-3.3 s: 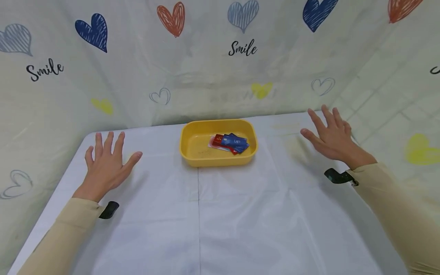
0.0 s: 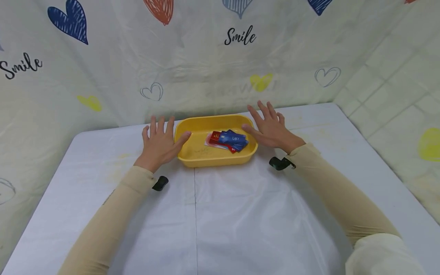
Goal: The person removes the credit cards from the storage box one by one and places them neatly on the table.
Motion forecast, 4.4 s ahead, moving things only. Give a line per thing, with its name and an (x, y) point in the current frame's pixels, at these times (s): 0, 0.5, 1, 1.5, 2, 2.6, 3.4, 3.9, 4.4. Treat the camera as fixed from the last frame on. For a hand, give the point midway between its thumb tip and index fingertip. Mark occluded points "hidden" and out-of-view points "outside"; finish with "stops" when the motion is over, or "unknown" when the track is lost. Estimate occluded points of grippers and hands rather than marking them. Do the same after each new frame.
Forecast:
yellow plastic storage box: (216, 140) (216, 140) (217, 141) (217, 141) (218, 141) (216, 144) (215, 148) (215, 151) (213, 154)
left hand: (186, 125) (189, 124) (187, 135) (182, 137) (182, 136) (181, 141) (180, 145) (179, 148) (177, 152)

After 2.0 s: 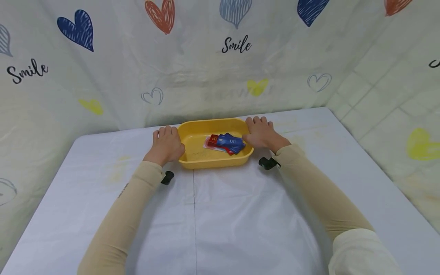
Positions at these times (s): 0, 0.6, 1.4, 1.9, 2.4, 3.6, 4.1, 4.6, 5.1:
yellow plastic storage box: (216, 143) (215, 146) (213, 150) (213, 152) (212, 155) (205, 165) (201, 169) (197, 175) (194, 177)
left hand: (181, 138) (180, 143) (179, 147) (178, 149) (177, 153) (168, 164) (163, 169) (158, 177) (155, 178)
right hand: (252, 130) (251, 132) (252, 137) (252, 139) (251, 142) (245, 150) (242, 154) (239, 160) (238, 162)

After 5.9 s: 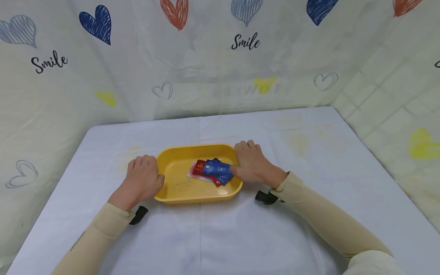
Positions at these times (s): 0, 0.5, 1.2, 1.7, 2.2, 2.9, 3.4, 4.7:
right hand: (241, 162) (240, 162) (240, 162) (240, 161) (232, 153) (220, 153) (213, 159) (209, 165)

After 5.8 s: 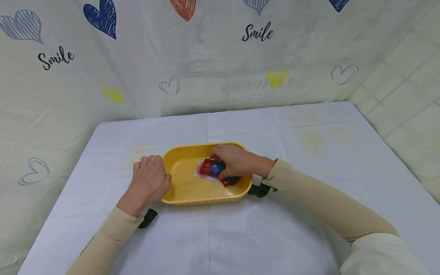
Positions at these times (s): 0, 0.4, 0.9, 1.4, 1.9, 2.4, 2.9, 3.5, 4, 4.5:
blue VIP credit card: (222, 169) (222, 169) (220, 169) (219, 167) (218, 168) (217, 172) (217, 176) (218, 178) (221, 182) (222, 185)
right hand: (220, 169) (220, 170) (217, 171) (217, 170) (219, 169) (218, 170) (217, 168) (218, 173) (217, 175) (216, 179)

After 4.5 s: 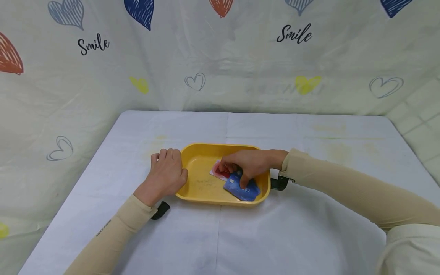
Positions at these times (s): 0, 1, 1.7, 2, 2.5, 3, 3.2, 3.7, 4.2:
blue VIP credit card: (241, 188) (242, 191) (240, 192) (232, 185) (229, 178) (232, 181) (235, 180) (242, 181) (248, 177)
right hand: (235, 181) (237, 185) (239, 184) (233, 176) (234, 167) (239, 169) (241, 169) (250, 169) (259, 165)

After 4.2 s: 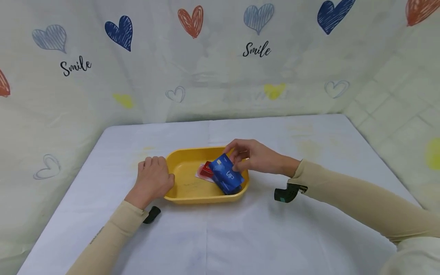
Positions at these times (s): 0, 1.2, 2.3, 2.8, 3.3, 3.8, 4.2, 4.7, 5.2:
blue VIP credit card: (226, 173) (245, 164) (259, 160) (260, 160) (260, 162) (259, 166) (258, 167) stops
right hand: (234, 161) (257, 154) (272, 153) (273, 153) (273, 156) (270, 159) stops

